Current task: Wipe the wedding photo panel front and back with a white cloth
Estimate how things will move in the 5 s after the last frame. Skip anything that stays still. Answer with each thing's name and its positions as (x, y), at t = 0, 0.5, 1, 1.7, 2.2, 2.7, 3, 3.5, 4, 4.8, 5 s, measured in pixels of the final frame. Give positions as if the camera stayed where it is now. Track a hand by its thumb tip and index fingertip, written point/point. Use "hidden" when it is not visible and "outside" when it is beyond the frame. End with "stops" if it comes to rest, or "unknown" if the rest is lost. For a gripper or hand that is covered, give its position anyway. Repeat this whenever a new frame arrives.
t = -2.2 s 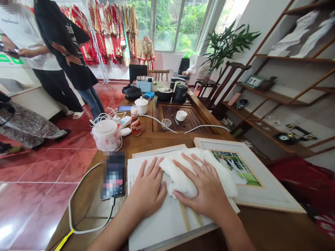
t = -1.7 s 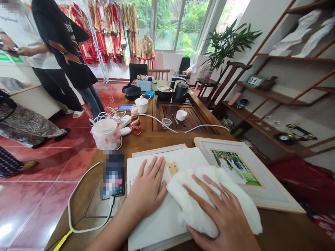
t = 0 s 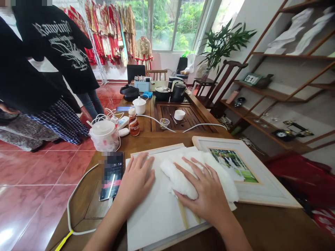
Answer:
white fluffy cloth: (197, 177) (188, 183) (188, 178) (197, 172) (182, 188) (178, 191) (176, 197) (177, 196) (178, 196) (187, 186) (177, 201)
right hand: (179, 190)/(176, 165) (181, 214)/(168, 185) (183, 210)/(169, 181) (188, 196)/(177, 173) (182, 227)/(162, 199) (180, 231)/(161, 203) (178, 237)/(159, 206) (178, 234)/(159, 204) (180, 236)/(160, 205) (182, 222)/(166, 195) (179, 246)/(161, 211)

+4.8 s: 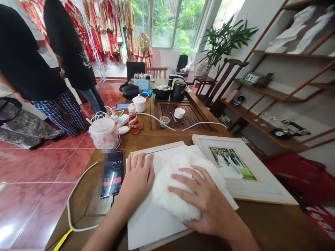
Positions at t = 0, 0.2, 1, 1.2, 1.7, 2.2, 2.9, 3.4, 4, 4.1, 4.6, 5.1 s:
white fluffy cloth: (187, 183) (177, 199) (182, 192) (178, 201) (182, 200) (190, 188) (189, 184) (195, 180) (190, 183) (179, 198) (186, 189) (187, 191)
right hand: (183, 219)/(167, 193) (179, 242)/(161, 209) (178, 227)/(166, 199) (177, 244)/(162, 212) (179, 246)/(165, 212) (183, 221)/(172, 199) (181, 213)/(171, 191) (185, 209)/(175, 188) (181, 214)/(170, 190) (176, 234)/(162, 206) (180, 223)/(168, 198) (179, 226)/(168, 200)

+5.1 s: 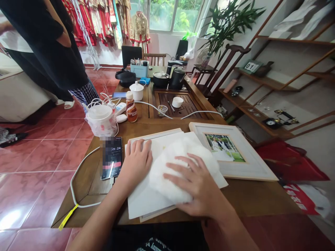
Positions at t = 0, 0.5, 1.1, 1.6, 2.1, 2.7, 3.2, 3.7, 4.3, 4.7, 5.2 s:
white fluffy cloth: (183, 169) (183, 166) (177, 174) (179, 172) (174, 179) (178, 173) (183, 166) (187, 161) (190, 162) (184, 167) (181, 172)
left hand: (150, 152)/(152, 143) (150, 153)/(151, 143) (151, 152)/(153, 143) (151, 153)/(152, 143) (149, 154)/(151, 144) (150, 151)/(153, 143) (148, 152)/(144, 143) stops
right hand: (175, 198)/(165, 177) (175, 193)/(166, 174) (173, 203)/(162, 182) (174, 200)/(163, 180) (171, 208)/(159, 187) (174, 203)/(163, 183) (175, 192)/(166, 173) (176, 186)/(170, 168) (177, 184)/(171, 167) (173, 194)/(166, 175) (173, 202)/(164, 182)

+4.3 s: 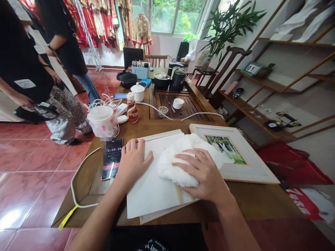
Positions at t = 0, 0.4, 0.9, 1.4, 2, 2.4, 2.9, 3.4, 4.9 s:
white fluffy cloth: (193, 161) (186, 166) (183, 171) (177, 180) (174, 177) (174, 177) (180, 172) (186, 167) (207, 159)
right hand: (179, 183)/(173, 167) (176, 192)/(168, 174) (175, 201)/(166, 180) (171, 214)/(160, 189) (171, 210)/(158, 187) (169, 209)/(156, 186) (171, 202)/(160, 180) (175, 193)/(166, 174) (192, 170)/(188, 155)

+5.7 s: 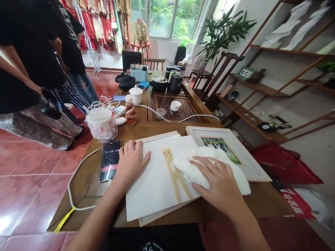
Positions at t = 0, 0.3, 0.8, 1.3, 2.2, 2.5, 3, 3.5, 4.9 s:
white fluffy cloth: (210, 168) (196, 149) (214, 177) (189, 169) (198, 167) (170, 183) (202, 164) (183, 166) (170, 188)
right hand: (194, 179)/(190, 164) (181, 157)/(178, 144) (197, 189)/(193, 172) (175, 189)/(169, 167) (181, 186)/(174, 167) (161, 221)/(149, 190) (186, 179)/(181, 162) (170, 196)/(161, 175) (168, 228)/(151, 199)

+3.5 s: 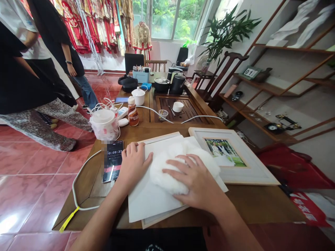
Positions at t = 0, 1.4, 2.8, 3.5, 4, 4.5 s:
white fluffy cloth: (184, 166) (170, 188) (188, 166) (182, 171) (184, 170) (182, 177)
right hand: (171, 195)/(162, 175) (168, 226)/(153, 197) (177, 191)/(168, 173) (170, 201)/(161, 180) (170, 200)/(162, 179) (169, 210)/(160, 186)

